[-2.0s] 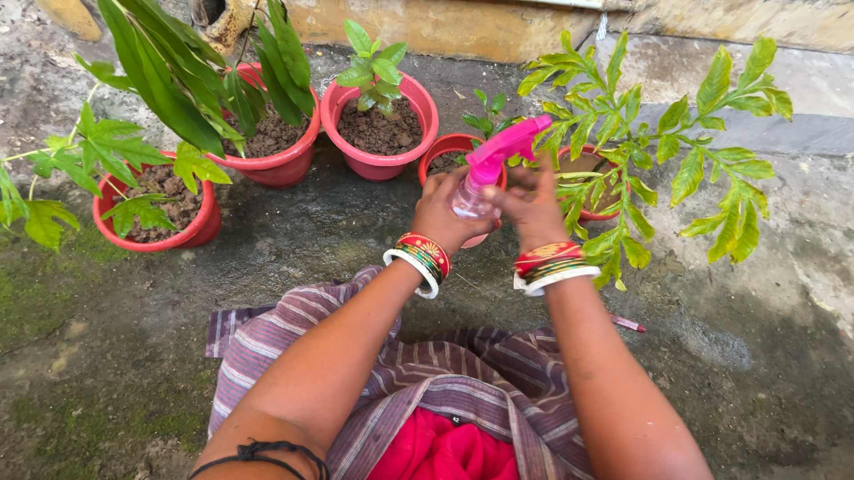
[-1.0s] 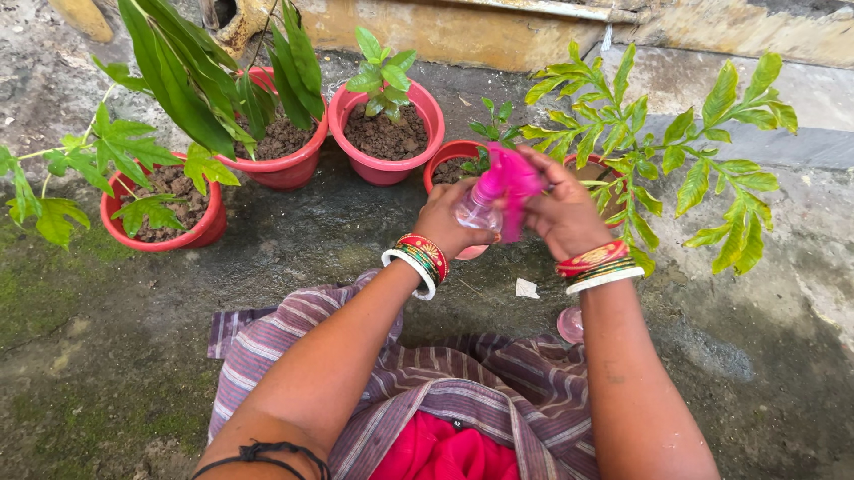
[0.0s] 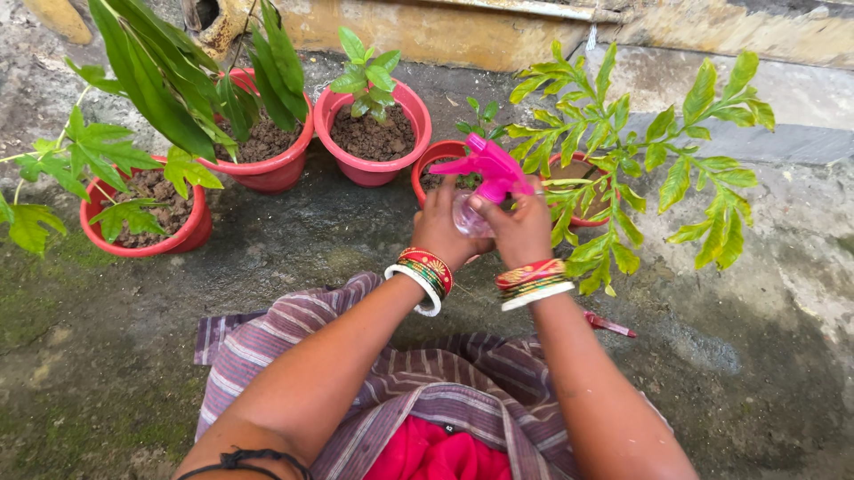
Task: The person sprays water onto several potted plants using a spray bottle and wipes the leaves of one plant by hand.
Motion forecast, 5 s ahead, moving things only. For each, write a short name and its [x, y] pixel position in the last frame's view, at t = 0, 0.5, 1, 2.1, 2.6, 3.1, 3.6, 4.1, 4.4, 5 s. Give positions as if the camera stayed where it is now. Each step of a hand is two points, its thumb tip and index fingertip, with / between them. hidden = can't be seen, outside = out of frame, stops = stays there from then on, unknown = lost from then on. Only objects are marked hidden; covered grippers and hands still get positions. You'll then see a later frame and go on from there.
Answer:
clear spray bottle with pink trigger head: [476, 208] [488, 229] [489, 241] [504, 268] [488, 272] [496, 257] [495, 256] [496, 258] [495, 253] [498, 249]
left hand: [491, 245]/[448, 169] [501, 274]/[461, 178] [484, 281]/[457, 178] [468, 208]/[451, 180] [457, 141]/[446, 148] [472, 167]/[468, 162] [469, 166]/[465, 154] [464, 160]/[461, 151] [469, 144]/[449, 134] [477, 143]/[471, 134]
right hand: [474, 204]/[490, 180] [472, 209]/[481, 201] [487, 236]/[522, 161] [490, 253]/[505, 217] [472, 256]/[481, 223] [481, 239]/[484, 210] [481, 235]/[484, 215] [482, 236]/[485, 212] [483, 233]/[488, 207] [486, 228]/[491, 199]

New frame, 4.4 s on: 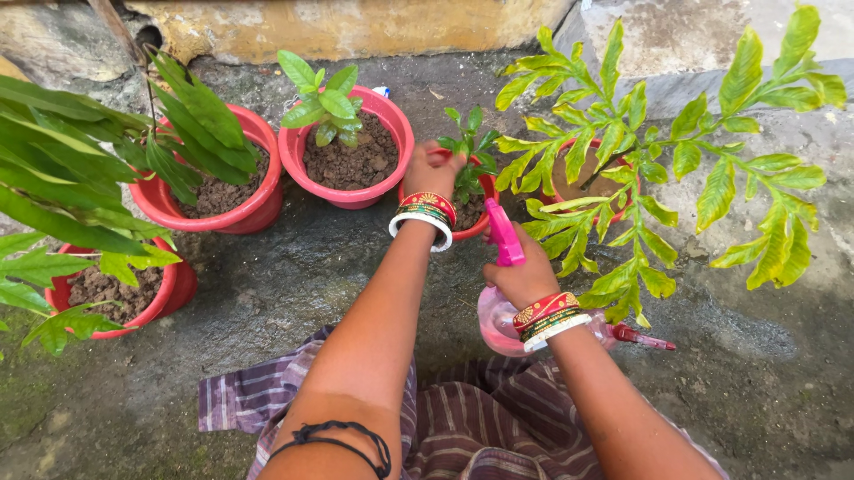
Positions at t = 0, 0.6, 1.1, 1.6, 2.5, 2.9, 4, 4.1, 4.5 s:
clear spray bottle with pink trigger head: [504, 291] [507, 287] [510, 288] [509, 292] [521, 300] [520, 298] [522, 282] [522, 280] [493, 275]
left hand: [461, 159]/[437, 147] [471, 155]/[463, 144] [485, 168]/[469, 165] [464, 167]/[455, 157] [458, 170]/[450, 161] [455, 175]/[444, 158] [411, 171]/[388, 160] [377, 180]/[355, 167] [260, 265]/[215, 256]
right hand: [488, 269]/[490, 236] [490, 265]/[492, 227] [492, 267]/[495, 234] [488, 272]/[488, 237] [498, 277]/[498, 249] [500, 275]/[500, 245] [503, 255]/[508, 223] [506, 247]/[512, 219] [475, 246]/[476, 207]

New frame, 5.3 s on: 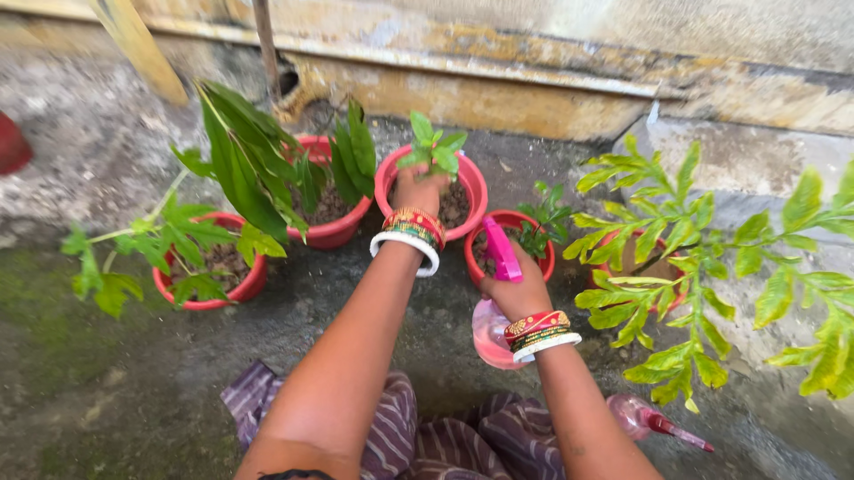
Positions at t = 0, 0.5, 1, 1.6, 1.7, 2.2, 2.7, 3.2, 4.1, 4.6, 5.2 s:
clear spray bottle with pink trigger head: [498, 305] [495, 280] [503, 268] [497, 272] [496, 271] [497, 272] [495, 273] [498, 278] [505, 272] [498, 275] [465, 288]
left hand: [445, 180]/[424, 168] [472, 184]/[465, 170] [465, 174]/[463, 167] [468, 186]/[432, 150] [467, 195]/[426, 159] [457, 186]/[456, 177] [449, 188]/[451, 188] [453, 198]/[453, 178] [465, 202]/[453, 157] [441, 204]/[429, 181] [368, 222]/[344, 212]
right hand: [482, 281]/[487, 243] [480, 258]/[486, 223] [486, 246]/[489, 223] [481, 250]/[483, 226] [480, 250]/[483, 223] [481, 252]/[483, 225] [479, 256]/[478, 233] [480, 258]/[480, 237] [490, 248]/[494, 229] [485, 253]/[490, 223] [453, 265]/[453, 230]

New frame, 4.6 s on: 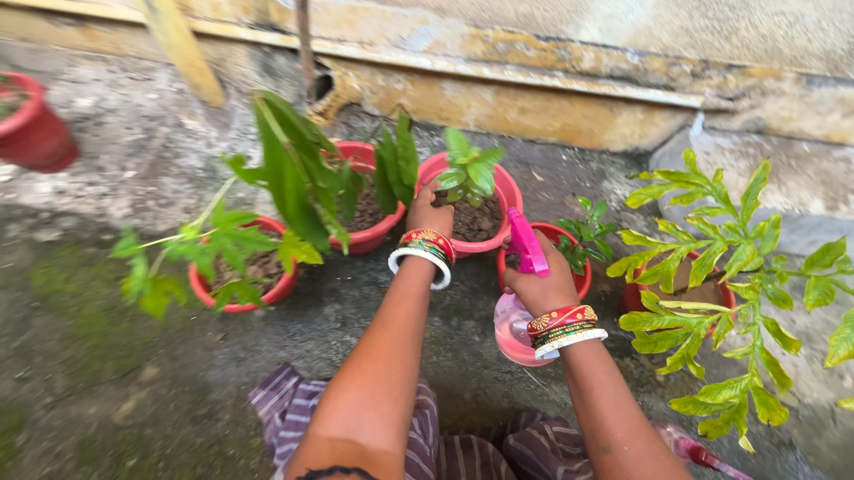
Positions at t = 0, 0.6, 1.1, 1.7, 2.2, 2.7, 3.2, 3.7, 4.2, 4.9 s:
clear spray bottle with pink trigger head: [522, 297] [488, 317] [432, 359] [432, 363] [435, 348] [445, 349] [446, 357] [445, 353] [445, 343] [427, 358]
left hand: [449, 208]/[434, 182] [371, 236]/[343, 225] [323, 204]/[292, 184] [322, 199]/[296, 191] [361, 209]/[336, 176] [368, 210]/[354, 193] [347, 218]/[344, 202] [360, 214]/[351, 191] [342, 197]/[340, 182] [340, 221]/[338, 206]
right hand: [506, 273]/[511, 239] [473, 291]/[473, 252] [408, 334]/[397, 288] [409, 346]/[396, 295] [415, 327]/[402, 277] [422, 325]/[409, 284] [426, 337]/[414, 284] [424, 334]/[413, 287] [425, 326]/[411, 283] [406, 339]/[392, 292]

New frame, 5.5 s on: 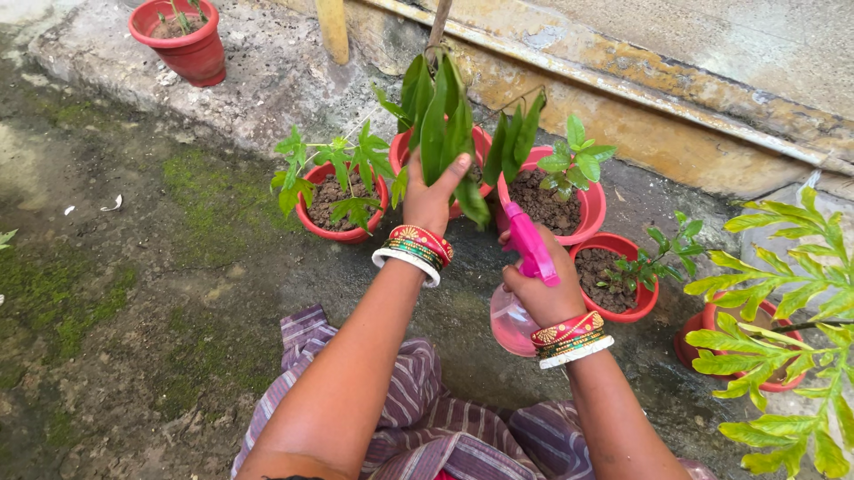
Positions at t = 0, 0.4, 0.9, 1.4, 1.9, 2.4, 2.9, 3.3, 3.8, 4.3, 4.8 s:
clear spray bottle with pink trigger head: [520, 293] [539, 287] [550, 294] [547, 301] [540, 331] [544, 318] [538, 302] [537, 312] [530, 307] [538, 294] [546, 289]
left hand: [463, 160]/[437, 141] [411, 198]/[429, 198] [331, 199]/[302, 195] [384, 246]/[369, 234] [511, 195]/[490, 179] [481, 178]/[476, 179] [487, 193]/[483, 186] [496, 191]/[487, 174] [485, 190]/[478, 161] [503, 179]/[502, 184] [483, 168]/[491, 164]
right hand: [507, 272]/[507, 234] [528, 264]/[532, 224] [540, 268]/[545, 231] [539, 269]/[547, 232] [532, 305]/[533, 267] [534, 293]/[532, 256] [522, 278]/[521, 245] [522, 287]/[521, 255] [515, 283]/[511, 253] [526, 270]/[524, 235] [533, 265]/[531, 233]

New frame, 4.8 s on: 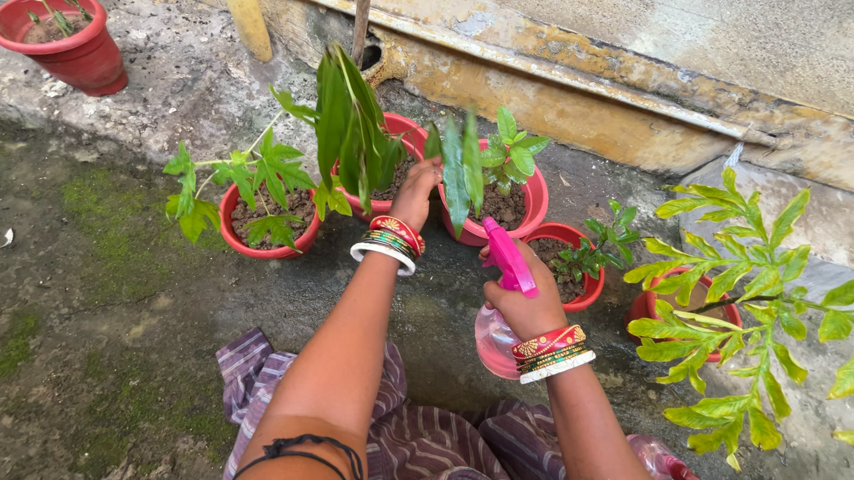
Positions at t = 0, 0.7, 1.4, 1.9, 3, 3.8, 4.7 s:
clear spray bottle with pink trigger head: [504, 313] [497, 315] [468, 317] [466, 324] [447, 316] [409, 323] [398, 312]
left hand: [433, 174]/[442, 168] [417, 168]/[411, 166] [380, 230]/[377, 230] [362, 190]/[339, 183] [383, 174]/[391, 168] [311, 195]/[306, 193] [334, 190]/[324, 188]
right hand: [489, 289]/[485, 253] [484, 292]/[477, 252] [450, 294]/[442, 250] [451, 302]/[446, 258] [428, 298]/[425, 246] [390, 302]/[379, 265] [380, 288]/[366, 253]

